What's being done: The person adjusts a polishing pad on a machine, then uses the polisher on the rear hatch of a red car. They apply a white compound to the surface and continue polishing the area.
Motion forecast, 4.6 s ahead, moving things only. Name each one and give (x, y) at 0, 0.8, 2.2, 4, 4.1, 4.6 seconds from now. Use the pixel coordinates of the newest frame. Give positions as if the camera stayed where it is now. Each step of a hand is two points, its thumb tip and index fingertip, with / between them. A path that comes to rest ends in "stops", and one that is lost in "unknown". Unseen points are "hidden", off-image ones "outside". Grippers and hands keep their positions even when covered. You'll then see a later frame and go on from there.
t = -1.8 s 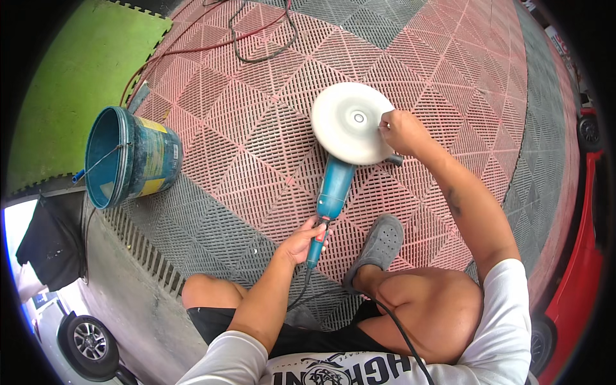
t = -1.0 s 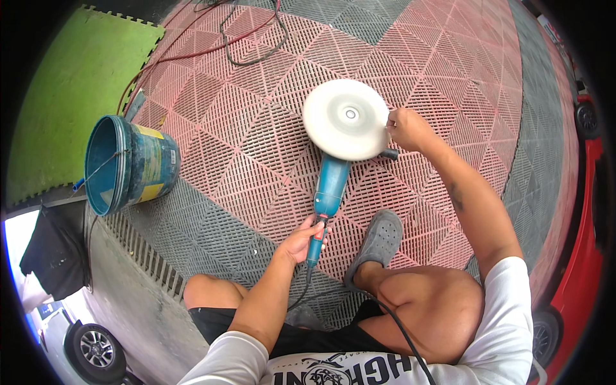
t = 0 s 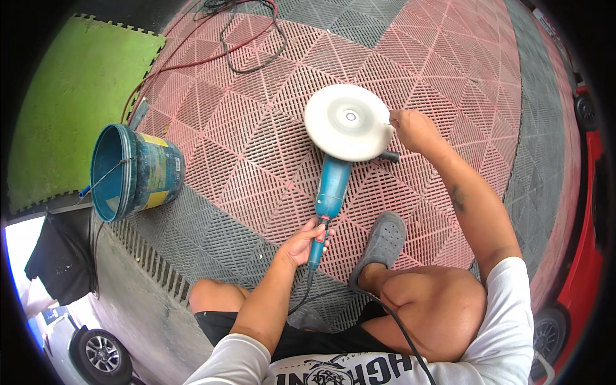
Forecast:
small thin metal pick: (389, 123) (388, 124) (385, 120) (372, 125) (368, 126) (377, 122)
right hand: (400, 125)/(396, 124) (402, 126)/(395, 123) (400, 123)/(394, 118) (385, 123)/(388, 125) stops

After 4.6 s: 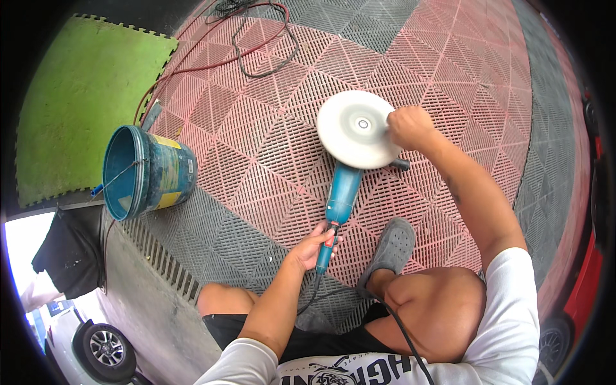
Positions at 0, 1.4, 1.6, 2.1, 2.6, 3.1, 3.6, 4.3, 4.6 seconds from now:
small thin metal pick: (388, 128) (382, 131) (385, 134) (398, 132) (410, 131) (399, 129) (395, 141) (393, 139) (398, 136)
right hand: (395, 131)/(398, 130) (396, 132)/(397, 131) (400, 134)/(401, 134) (419, 153)/(422, 152) (415, 132)/(415, 131) (406, 127)/(403, 133) (405, 136)/(401, 142) (398, 144)/(399, 145) (428, 143)/(428, 143)

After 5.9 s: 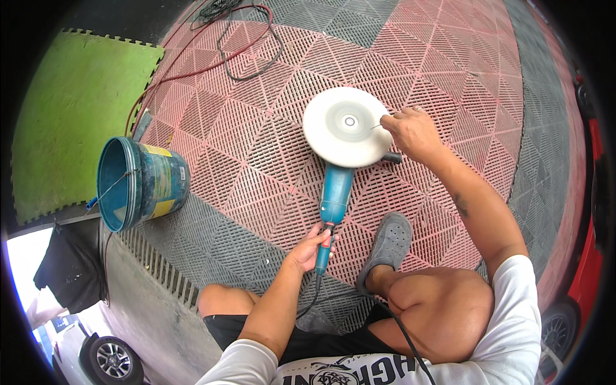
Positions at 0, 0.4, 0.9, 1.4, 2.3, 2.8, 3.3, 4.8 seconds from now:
small thin metal pick: (376, 126) (413, 191) hidden hidden (424, 145) (425, 153) (393, 127) (376, 120)
right hand: (395, 125)/(393, 125) (420, 193)/(416, 190) (428, 174)/(436, 176) (424, 167)/(429, 167) (424, 142)/(422, 145) (423, 151)/(427, 149) (400, 124)/(401, 127) (380, 120)/(381, 120)

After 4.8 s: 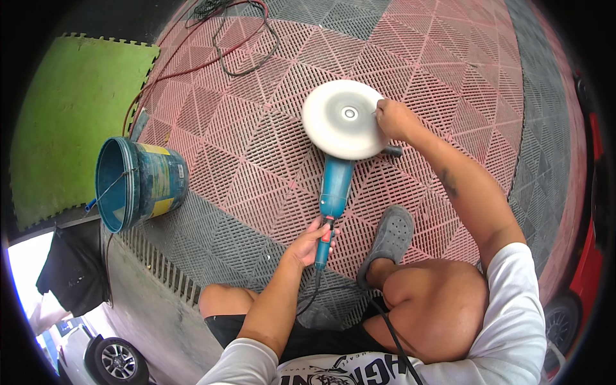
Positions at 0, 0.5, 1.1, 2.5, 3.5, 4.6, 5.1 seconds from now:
right hand: (379, 111)/(380, 112) (374, 112)/(375, 114) (373, 113)/(377, 113) (380, 119)/(384, 117) (381, 121)/(380, 116) (391, 109)/(392, 110) (381, 117)/(382, 115)

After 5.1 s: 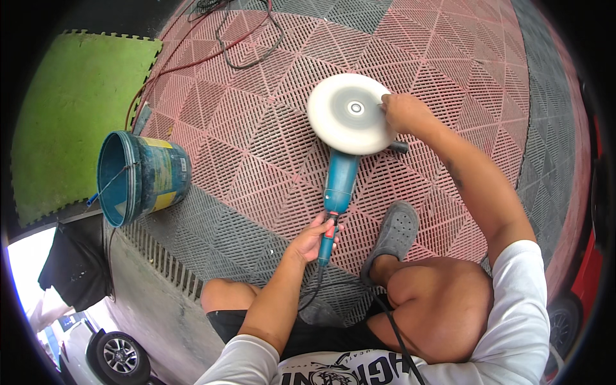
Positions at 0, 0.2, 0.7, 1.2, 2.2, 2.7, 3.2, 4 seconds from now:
teal rotary polisher with wool pad: (346, 154) (345, 154) (344, 154) (345, 155) (344, 155) (379, 145) hidden hidden
left hand: (332, 220)/(334, 207) (332, 219)/(334, 207) (332, 219)/(334, 208) (333, 219)/(335, 208) (344, 221)/(341, 214) (363, 255)/(345, 229) unknown
right hand: (387, 111)/(388, 109) (391, 113)/(391, 109) (391, 116)/(390, 112) (390, 120)/(391, 116) (349, 179)/(356, 185) (363, 158)/(354, 165) unknown

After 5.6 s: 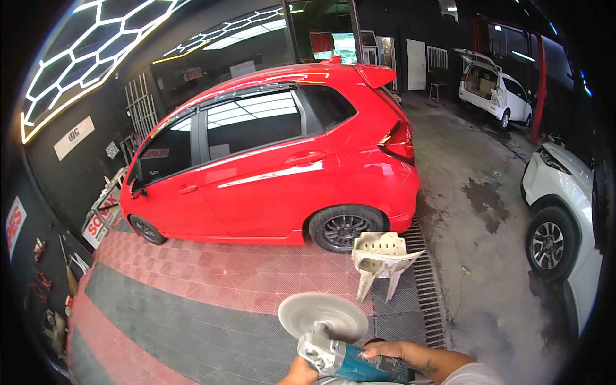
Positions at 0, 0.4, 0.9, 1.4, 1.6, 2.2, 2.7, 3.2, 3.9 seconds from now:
teal rotary polisher with wool pad: (329, 352) (429, 274) (500, 227) (506, 232) (500, 234) (452, 191) (399, 138) (397, 126) (407, 127)
white plastic chair: (382, 260) (382, 260) (395, 243) (387, 255) (372, 273) (317, 306) hidden hidden hidden
left hand: (329, 366)/(328, 353) (409, 279)/(404, 272) (413, 251)/(399, 252) (397, 266)/(382, 272) (380, 288)/(365, 297) (358, 278)/(346, 289) (417, 157)/(414, 157) (400, 123)/(405, 124) (411, 123)/(412, 123)
right hand: (366, 357)/(352, 360) (440, 306)/(429, 293) (493, 240)/(484, 241) (497, 242)/(488, 242) (497, 244)/(488, 243) (467, 205)/(455, 207) (421, 146)/(409, 135) (413, 161)/(416, 159) (416, 154)/(418, 158)

